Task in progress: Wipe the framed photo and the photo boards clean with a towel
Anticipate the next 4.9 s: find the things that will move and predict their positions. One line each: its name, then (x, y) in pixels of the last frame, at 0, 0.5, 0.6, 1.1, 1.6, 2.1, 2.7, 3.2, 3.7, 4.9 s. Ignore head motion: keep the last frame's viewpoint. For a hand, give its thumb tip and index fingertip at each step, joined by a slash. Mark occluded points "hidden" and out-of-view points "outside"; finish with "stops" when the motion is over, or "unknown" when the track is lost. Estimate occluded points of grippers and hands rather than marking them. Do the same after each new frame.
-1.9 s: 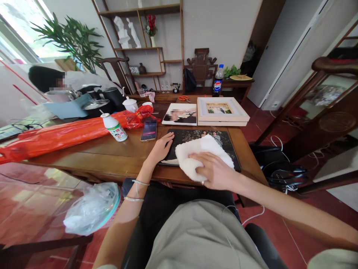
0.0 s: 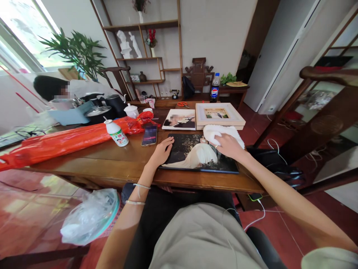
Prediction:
white fluffy towel: (224, 137) (216, 164) (215, 154) (221, 155) (215, 137) (198, 152) (194, 159) (197, 138) (188, 157) (227, 140)
right hand: (216, 144)/(214, 141) (208, 185)/(202, 177) (206, 170)/(201, 163) (210, 169)/(205, 162) (203, 144)/(203, 141) (193, 171)/(188, 164) (184, 176)/(181, 169) (185, 146)/(184, 141) (174, 169)/(173, 167) (217, 149)/(216, 145)

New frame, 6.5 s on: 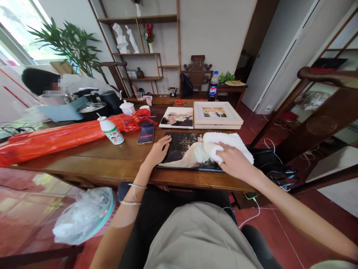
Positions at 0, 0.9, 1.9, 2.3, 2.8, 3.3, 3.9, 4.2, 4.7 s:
white fluffy towel: (227, 147) (212, 149) (193, 156) (200, 136) (188, 155) (191, 140) (195, 135) (208, 141) (192, 141)
right hand: (222, 161)/(216, 157) (203, 163)/(198, 158) (188, 177)/(182, 170) (191, 144)/(188, 141) (175, 172)/(174, 167) (181, 146)/(180, 144) (183, 133)/(185, 131) (197, 148)/(194, 145) (183, 154)/(179, 147)

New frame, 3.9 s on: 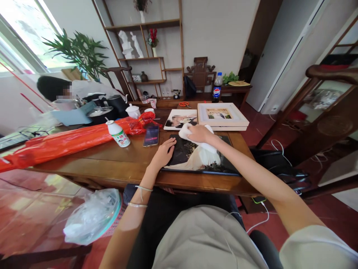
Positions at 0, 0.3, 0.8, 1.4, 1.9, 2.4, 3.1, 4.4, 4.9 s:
white fluffy towel: (200, 137) (213, 144) (197, 144) (195, 158) (212, 146) (212, 139) (203, 156) (227, 140) (207, 152)
right hand: (188, 135)/(189, 134) (202, 150)/(199, 147) (188, 157)/(184, 150) (188, 178)/(182, 170) (204, 160)/(199, 154) (206, 150)/(200, 145) (200, 177)/(192, 170) (219, 149)/(216, 145) (202, 171)/(195, 163)

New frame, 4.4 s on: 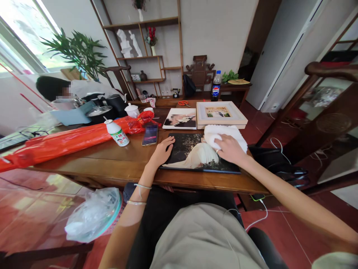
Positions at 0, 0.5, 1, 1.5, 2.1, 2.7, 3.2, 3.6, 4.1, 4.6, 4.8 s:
white fluffy towel: (225, 138) (205, 150) (203, 152) (205, 138) (193, 152) (191, 160) (182, 133) (202, 139) (184, 163) (186, 162) (187, 161)
right hand: (218, 147)/(214, 143) (200, 169)/(194, 161) (195, 171)/(190, 163) (197, 146)/(192, 140) (184, 168)/(181, 162) (179, 176)/(175, 171) (174, 135)/(171, 134) (191, 142)/(188, 140) (168, 176)/(167, 175) (172, 176)/(170, 174) (178, 180)/(174, 175)

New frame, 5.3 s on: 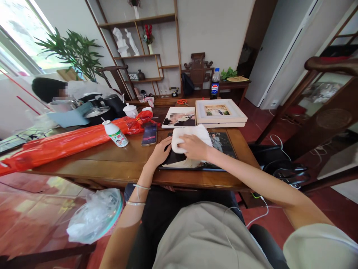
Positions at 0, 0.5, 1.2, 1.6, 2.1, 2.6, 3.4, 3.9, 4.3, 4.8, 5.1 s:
white fluffy towel: (191, 140) (198, 141) (196, 145) (198, 147) (200, 136) (200, 166) (206, 164) (225, 133) (222, 161) (225, 137) (230, 169)
right hand: (187, 148)/(179, 145) (195, 155)/(186, 149) (191, 161)/(184, 155) (191, 161)/(184, 156) (196, 145)/(190, 143) (198, 187)/(190, 183) (207, 185)/(198, 180) (220, 141)/(215, 138) (219, 182)/(210, 177) (220, 148)/(214, 146) (228, 185)/(221, 186)

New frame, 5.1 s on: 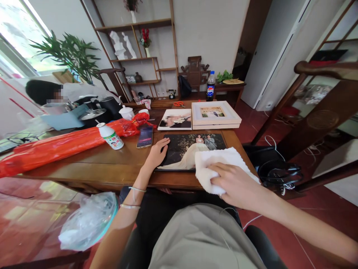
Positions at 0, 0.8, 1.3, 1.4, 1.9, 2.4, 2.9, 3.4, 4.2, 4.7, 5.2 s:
white fluffy towel: (224, 169) (198, 165) (198, 144) (194, 156) (193, 137) (184, 163) (182, 157) (191, 142) (210, 136) (192, 136) (187, 154)
right hand: (222, 185)/(215, 187) (193, 186)/(185, 181) (190, 156)/(185, 153) (186, 172)/(180, 168) (185, 143)/(179, 139) (174, 179)/(170, 176) (169, 170)/(167, 168) (179, 148)/(176, 143) (199, 138)/(199, 134) (180, 140)/(179, 137) (180, 172)/(174, 167)

